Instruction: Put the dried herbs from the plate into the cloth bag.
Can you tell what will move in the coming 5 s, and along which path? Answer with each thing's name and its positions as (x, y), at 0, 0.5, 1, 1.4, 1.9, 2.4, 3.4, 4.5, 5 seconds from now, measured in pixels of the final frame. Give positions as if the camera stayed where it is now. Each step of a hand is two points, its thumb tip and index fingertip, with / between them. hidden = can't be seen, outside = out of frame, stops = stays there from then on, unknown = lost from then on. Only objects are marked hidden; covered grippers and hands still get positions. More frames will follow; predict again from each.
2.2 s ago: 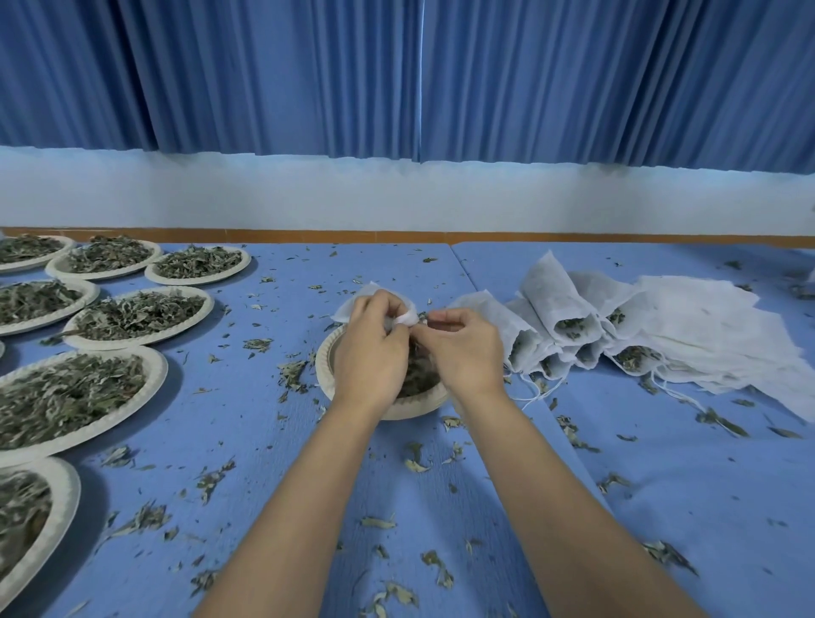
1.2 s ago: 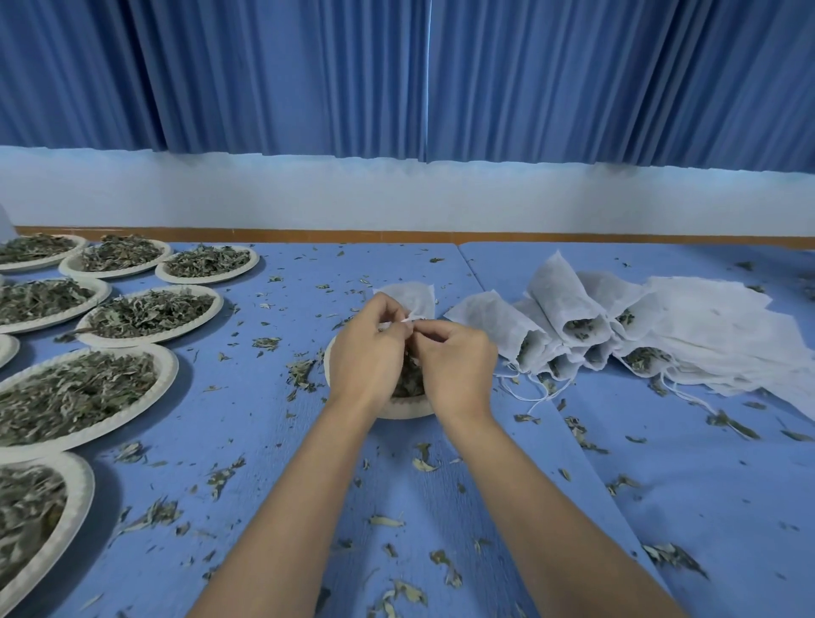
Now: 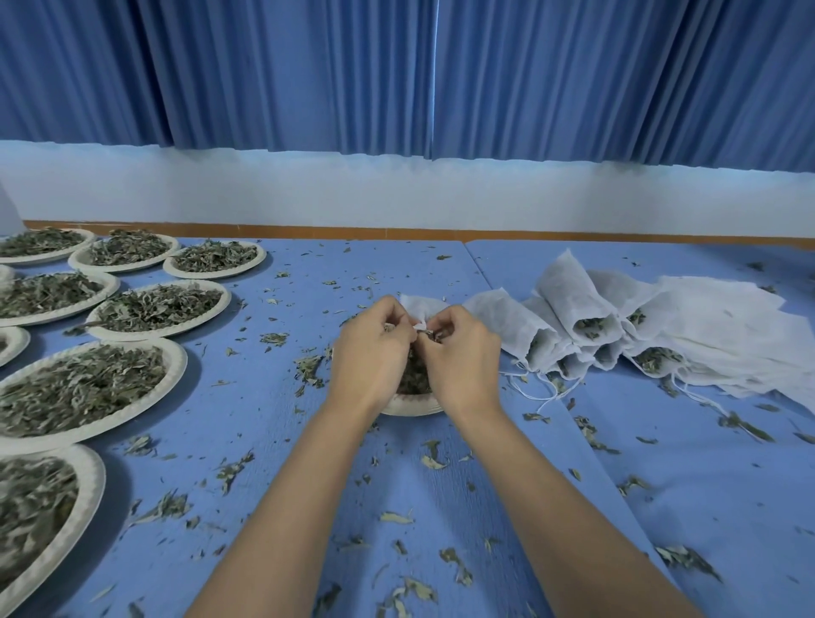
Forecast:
white cloth drawstring bag: (420, 315) (426, 318) (417, 320) (410, 317) (404, 314) (408, 313) (417, 315) (339, 277) (349, 285)
bunch of dried herbs: (414, 373) (414, 373) (414, 373) (414, 373) (414, 373) (414, 373) (414, 373) (373, 353) (381, 374)
left hand: (405, 326)/(406, 336) (434, 374)/(428, 331) (407, 338)/(399, 328) (383, 336)/(387, 328) (389, 314)/(384, 316) (382, 308)/(378, 325) (400, 318)/(390, 331) (297, 269)/(298, 285) (312, 273)/(308, 288)
right hand: (416, 330)/(424, 327) (430, 324)/(438, 328) (420, 336)/(433, 336) (409, 333)/(419, 337) (412, 319)/(415, 318) (407, 322)/(394, 306) (427, 322)/(431, 309) (361, 363)/(384, 338) (373, 370)/(359, 368)

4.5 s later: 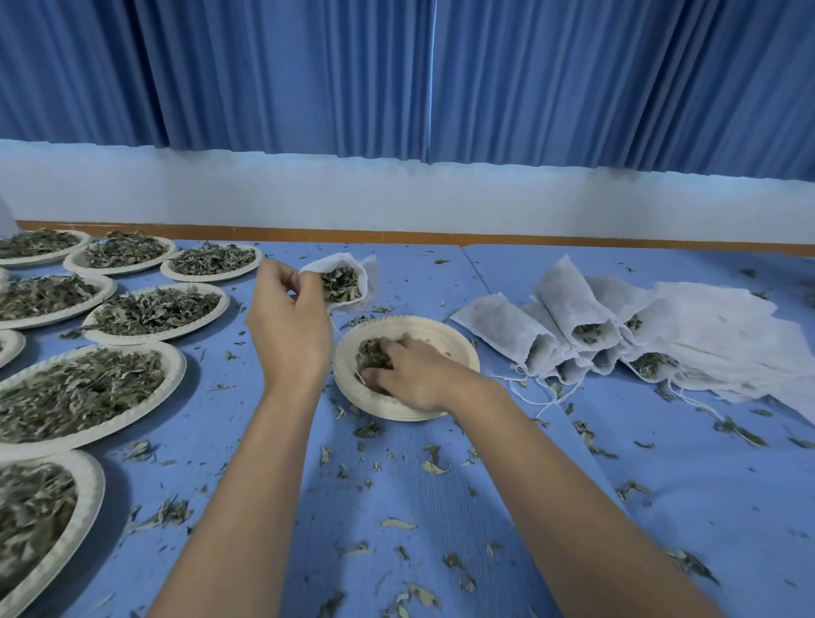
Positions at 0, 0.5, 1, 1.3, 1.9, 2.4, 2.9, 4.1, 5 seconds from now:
white cloth drawstring bag: (341, 282) (351, 290) (353, 292) (354, 291) (349, 291) (361, 296) (384, 306) (371, 295) (376, 307)
bunch of dried herbs: (376, 358) (385, 379) (397, 375) (394, 379) (404, 370) (395, 369) (411, 372) (425, 350) (411, 338)
left hand: (299, 274)/(300, 290) (314, 277)/(311, 293) (317, 282)/(318, 297) (316, 280)/(318, 297) (314, 280)/(318, 295) (325, 286)/(327, 302) (358, 296)/(358, 307) (419, 330)/(413, 324) (404, 322)/(390, 323)
right hand: (362, 367)/(383, 342) (374, 375)/(359, 372) (394, 385)/(373, 363) (402, 384)/(372, 379) (416, 389)/(404, 351) (392, 388)/(367, 357) (408, 363)/(395, 372) (414, 336)/(396, 338) (419, 317)/(417, 317)

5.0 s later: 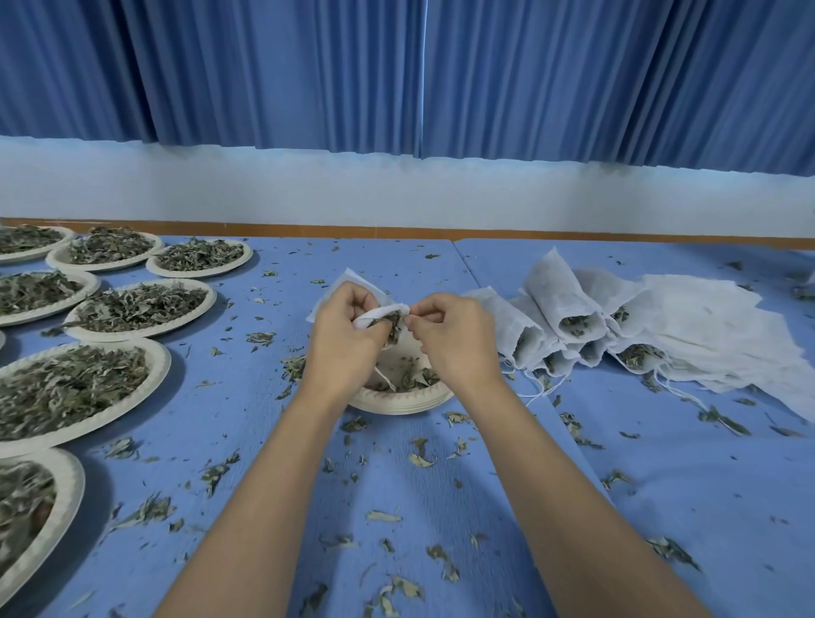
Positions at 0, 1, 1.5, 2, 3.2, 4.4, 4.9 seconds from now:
white cloth drawstring bag: (363, 301) (363, 310) (352, 301) (352, 299) (380, 295) (365, 300) (374, 283)
bunch of dried herbs: (393, 330) (367, 321) (355, 311) (354, 307) (377, 307) (395, 305) (375, 292)
left hand: (392, 315)/(376, 317) (344, 301)/(341, 302) (332, 291)/(326, 292) (333, 286)/(325, 290) (363, 294)/(356, 286) (401, 312)/(391, 306) (378, 288)/(365, 294)
right hand: (406, 311)/(405, 311) (369, 373)/(392, 378) (393, 373)/(379, 370) (418, 351)/(402, 350) (412, 336)/(401, 335) (410, 301)/(391, 311) (402, 275)/(390, 242)

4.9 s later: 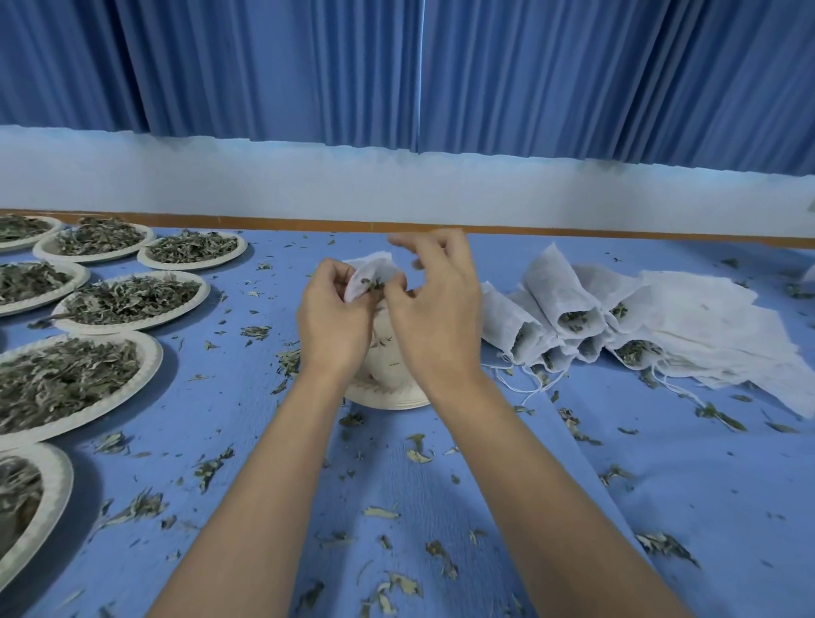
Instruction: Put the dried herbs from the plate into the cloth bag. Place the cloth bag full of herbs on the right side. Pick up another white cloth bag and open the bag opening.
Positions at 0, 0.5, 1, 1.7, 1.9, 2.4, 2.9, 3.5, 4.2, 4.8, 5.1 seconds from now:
white cloth drawstring bag: (372, 276) (389, 275) (419, 282) (513, 273) (521, 276) (521, 282) stops
white cloth drawstring bag: hidden hidden hidden hidden hidden (624, 286) (682, 291) (688, 294) (418, 259) (396, 298) (394, 297)
bunch of dried herbs: (373, 285) (392, 304) (443, 300) (508, 295) (526, 293) stops
left hand: (376, 282)/(362, 287) (348, 303)/(363, 287) (420, 282)/(411, 285) (517, 300)/(520, 302) (518, 288)/(521, 279) (618, 304)/(631, 307) (608, 309)/(627, 312) (605, 306)/(632, 310) (440, 269)/(397, 219) (370, 316)/(377, 306) (386, 305)/(384, 318)
right hand: (401, 268)/(388, 235) (420, 300)/(411, 271) (449, 276)/(434, 271) (553, 285)/(539, 274) (564, 275)/(552, 262) (672, 330)/(677, 285) (675, 321)/(649, 295) (703, 308)/(698, 288) (440, 288)/(435, 248) (418, 319)/(411, 316) (410, 309)/(415, 301)

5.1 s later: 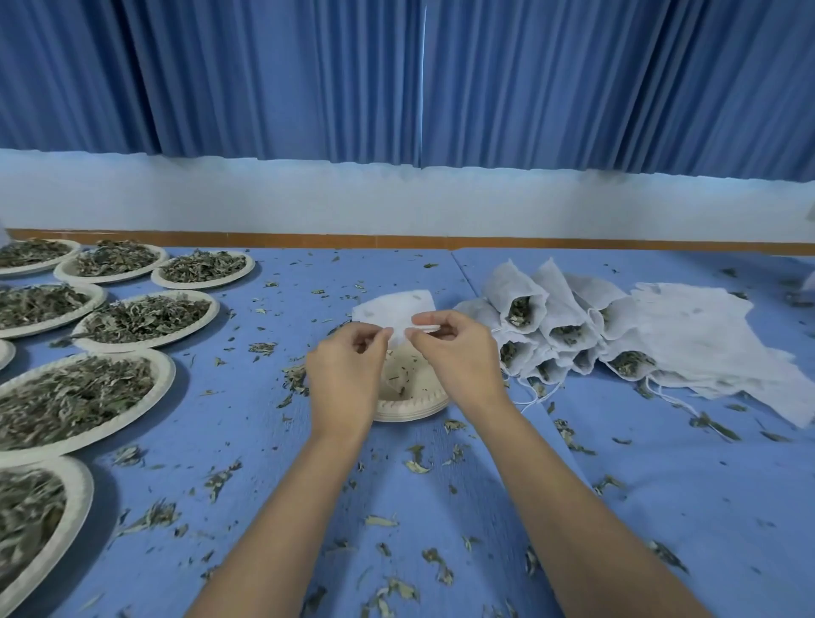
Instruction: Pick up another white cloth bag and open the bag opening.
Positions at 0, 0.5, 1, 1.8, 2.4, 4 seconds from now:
white cloth drawstring bag: (393, 313) (390, 319) (406, 317) (395, 313) (376, 316) (398, 316)
left hand: (386, 322)/(384, 334) (361, 331)/(353, 321) (399, 321)/(396, 320) (395, 324)/(382, 324) (352, 331)/(355, 313) (377, 338)/(383, 295)
right hand: (409, 325)/(413, 317) (411, 333)/(411, 321) (429, 322)/(423, 316) (402, 332)/(404, 326) (390, 321)/(395, 310) (431, 336)/(412, 281)

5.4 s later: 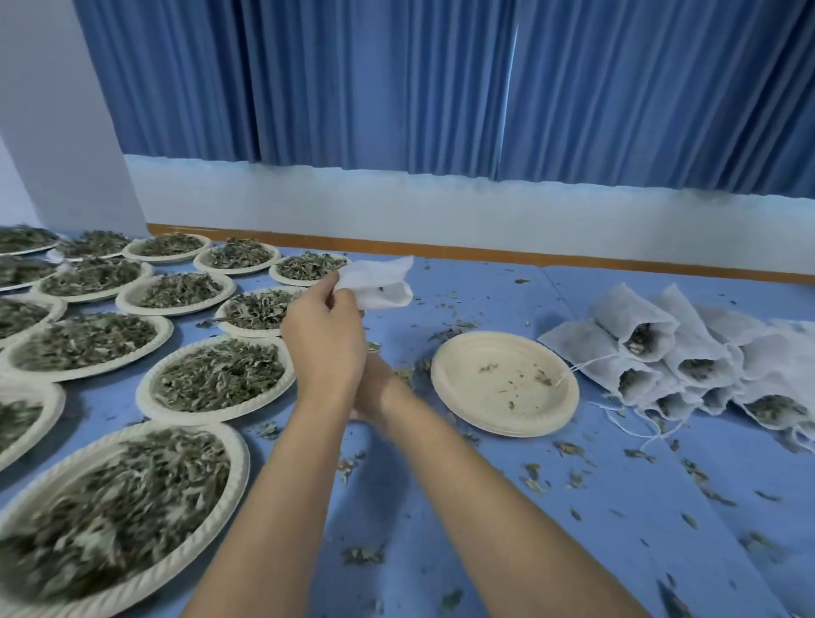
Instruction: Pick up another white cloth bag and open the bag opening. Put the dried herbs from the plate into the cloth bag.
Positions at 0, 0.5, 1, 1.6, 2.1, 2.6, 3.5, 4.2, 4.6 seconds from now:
white cloth drawstring bag: (376, 283) (384, 283) (391, 283) (466, 287) (455, 303) (478, 322) (481, 324) (454, 323) (456, 313)
paper plate of dried herbs: (218, 376) (262, 383) (302, 389) (494, 353) (495, 376) (503, 378) stops
clump of dried herbs: hidden hidden hidden hidden (510, 376) (510, 376) (510, 376) (485, 369) (501, 354)

